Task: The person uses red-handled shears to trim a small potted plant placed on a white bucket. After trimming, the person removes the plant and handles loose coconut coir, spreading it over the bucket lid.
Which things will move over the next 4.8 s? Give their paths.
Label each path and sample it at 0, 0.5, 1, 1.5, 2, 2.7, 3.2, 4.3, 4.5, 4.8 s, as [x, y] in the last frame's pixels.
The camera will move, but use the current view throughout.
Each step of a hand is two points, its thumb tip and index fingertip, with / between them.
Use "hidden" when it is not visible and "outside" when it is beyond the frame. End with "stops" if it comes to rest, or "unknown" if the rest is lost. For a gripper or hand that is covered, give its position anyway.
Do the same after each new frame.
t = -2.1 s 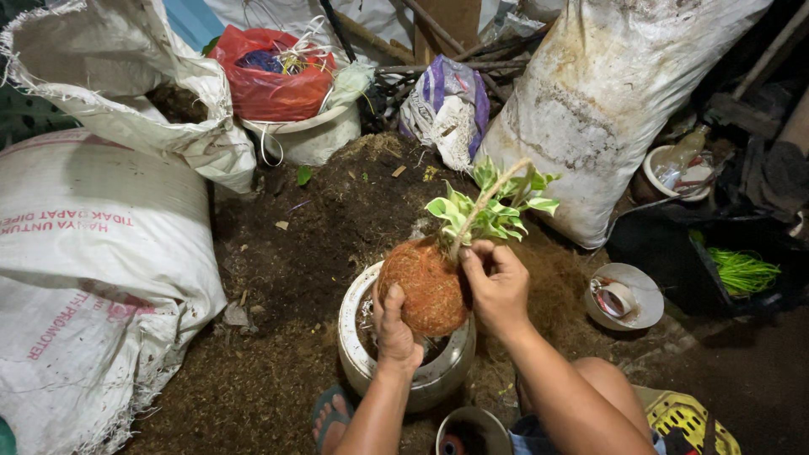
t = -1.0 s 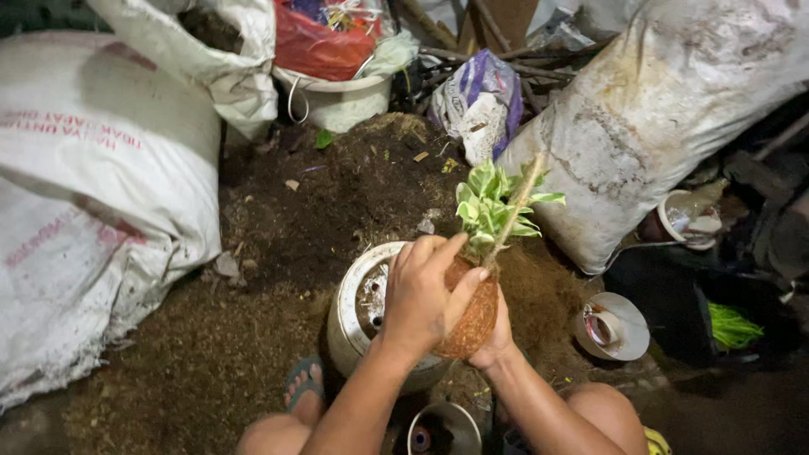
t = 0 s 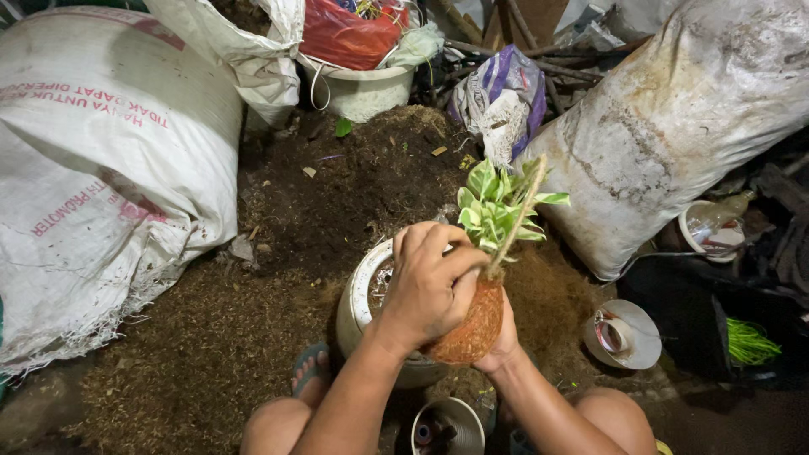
variegated plant in coir pot with rope handle: [480, 286] [476, 291] [466, 277] [464, 252] [462, 261] [475, 256] [478, 254] [474, 254] [465, 250] [465, 240]
left hand: [477, 272]/[488, 258] [470, 266]/[472, 259] [392, 220]/[358, 183] [407, 247]/[427, 238] [407, 247]/[421, 247] [405, 263]/[426, 256] [416, 255]/[444, 251] [412, 268]/[439, 251] [405, 271]/[437, 248] [407, 262]/[428, 238]
right hand: [490, 270]/[452, 268] [480, 275]/[449, 276] [499, 273]/[456, 269] [515, 262]/[483, 250] [505, 265]/[474, 254] [527, 253]/[494, 240] [531, 251]/[498, 242] [517, 272]/[503, 236] [521, 256]/[496, 236] [497, 286]/[502, 233]

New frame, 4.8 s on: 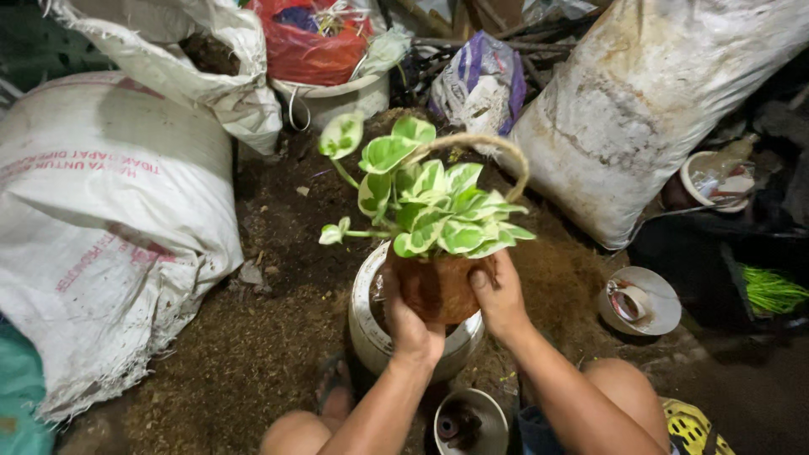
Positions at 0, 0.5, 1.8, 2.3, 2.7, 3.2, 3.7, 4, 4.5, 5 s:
variegated plant in coir pot with rope handle: [440, 243] [479, 250] [456, 220] [376, 278] outside hidden outside outside outside outside
left hand: [386, 274]/[406, 246] [401, 253]/[425, 241] [354, 199]/[337, 181] unknown
right hand: [473, 284]/[478, 228] [528, 268]/[506, 239] [514, 237]/[490, 214] [422, 317]/[376, 299] [302, 441]/[290, 439] [324, 436]/[300, 434] unknown

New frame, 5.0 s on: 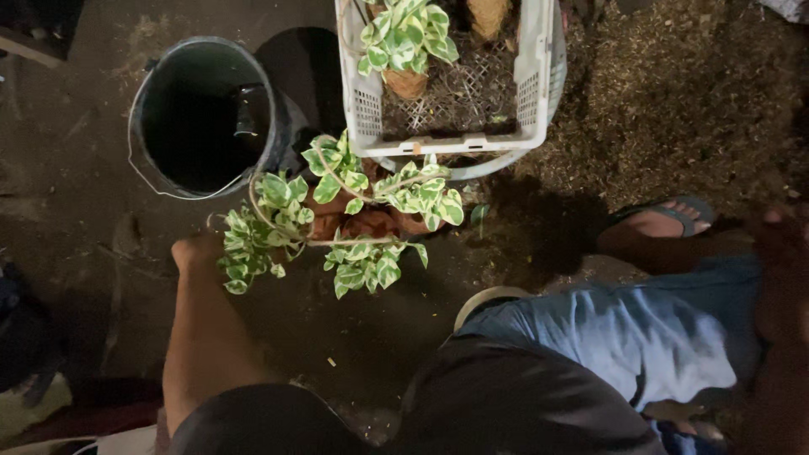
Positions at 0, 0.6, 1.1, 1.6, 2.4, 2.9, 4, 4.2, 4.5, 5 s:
variegated plant in coir pot with rope handle: [253, 246] [321, 221] hidden hidden hidden hidden hidden hidden hidden hidden
left hand: [210, 233]/[203, 243] [240, 152]/[219, 152] outside outside outside outside outside outside outside outside
right hand: [793, 231]/[779, 222] outside outside outside outside outside outside outside outside outside

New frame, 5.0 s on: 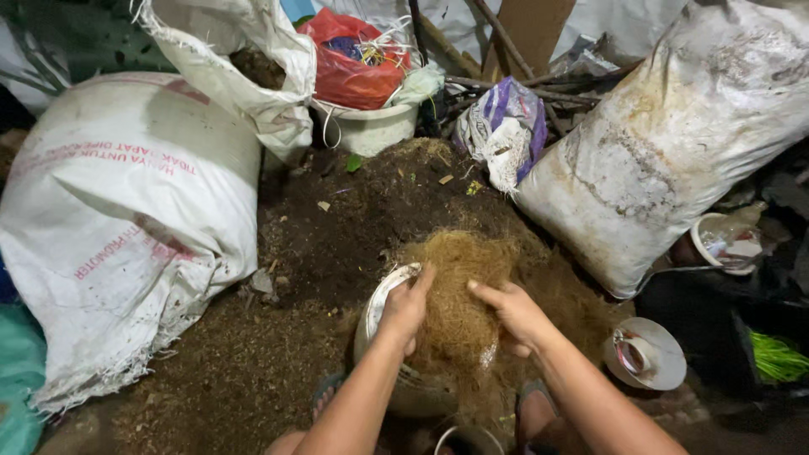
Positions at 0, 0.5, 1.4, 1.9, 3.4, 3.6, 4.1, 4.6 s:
bunch of loose brown coconut coir: [458, 301] [450, 301] [451, 288] [447, 308] [473, 307] [474, 300] [406, 335] [415, 349]
left hand: [432, 267]/[423, 277] [441, 288]/[432, 275] [444, 277]/[435, 275] [439, 286]/[431, 274] [398, 278]/[391, 282] [417, 312]/[425, 310] [384, 335]/[376, 317] [402, 340]/[397, 328]
right hand: [472, 284]/[469, 287] [472, 287]/[466, 283] [486, 280]/[474, 274] [468, 300]/[460, 283] [484, 308]/[490, 322] [475, 311]/[476, 319] [451, 344]/[461, 349] [413, 334]/[411, 320]

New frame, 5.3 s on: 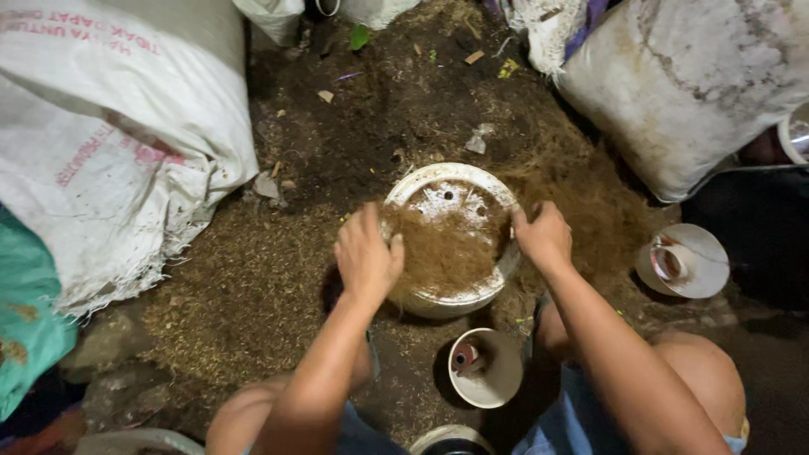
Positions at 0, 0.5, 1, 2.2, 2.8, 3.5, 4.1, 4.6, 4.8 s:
bunch of loose brown coconut coir: [440, 253] [423, 249] [431, 250] [421, 250] [432, 249] [442, 258] [421, 267] [430, 261] [433, 260]
left hand: [398, 243]/[370, 211] [492, 299]/[480, 252] [493, 260]/[479, 237] [511, 246]/[486, 205] [479, 229]/[478, 222] [421, 244]/[417, 214] [357, 225]/[342, 194] [351, 199]/[349, 197] [337, 177]/[340, 179]
right hand: [508, 207]/[531, 209] [498, 226]/[512, 220] [513, 227]/[515, 220] [614, 176]/[621, 169] [523, 219]/[527, 212] [463, 296]/[476, 238] [427, 289]/[434, 235] [408, 292]/[412, 242] [409, 291]/[412, 241]

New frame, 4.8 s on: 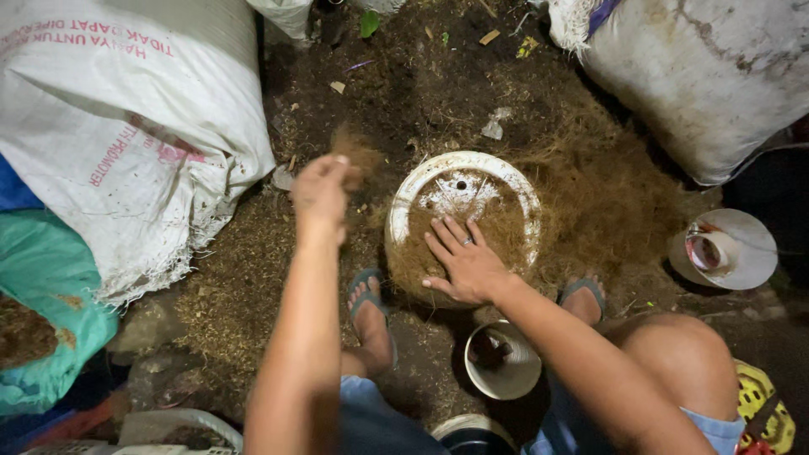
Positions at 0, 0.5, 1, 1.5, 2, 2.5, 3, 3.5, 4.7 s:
bunch of loose brown coconut coir: [449, 250] [446, 248] [451, 246] [452, 242] [458, 243] [468, 244] [480, 238] [495, 232] [504, 226]
left hand: [351, 169]/[354, 170] [403, 225]/[388, 219] [432, 254]/[430, 223] [440, 255]/[441, 223] [447, 272]/[449, 229] [470, 267]/[461, 227] [474, 279]/[470, 233] [480, 269]/[478, 226] [497, 181]/[451, 135]
right hand: [425, 282]/[428, 232] [423, 285]/[428, 230] [446, 303]/[451, 230] [457, 275]/[451, 250] [484, 295]/[463, 266] [507, 285]/[482, 258] [493, 300]/[487, 261] [509, 267]/[504, 239] [648, 151]/[644, 139]

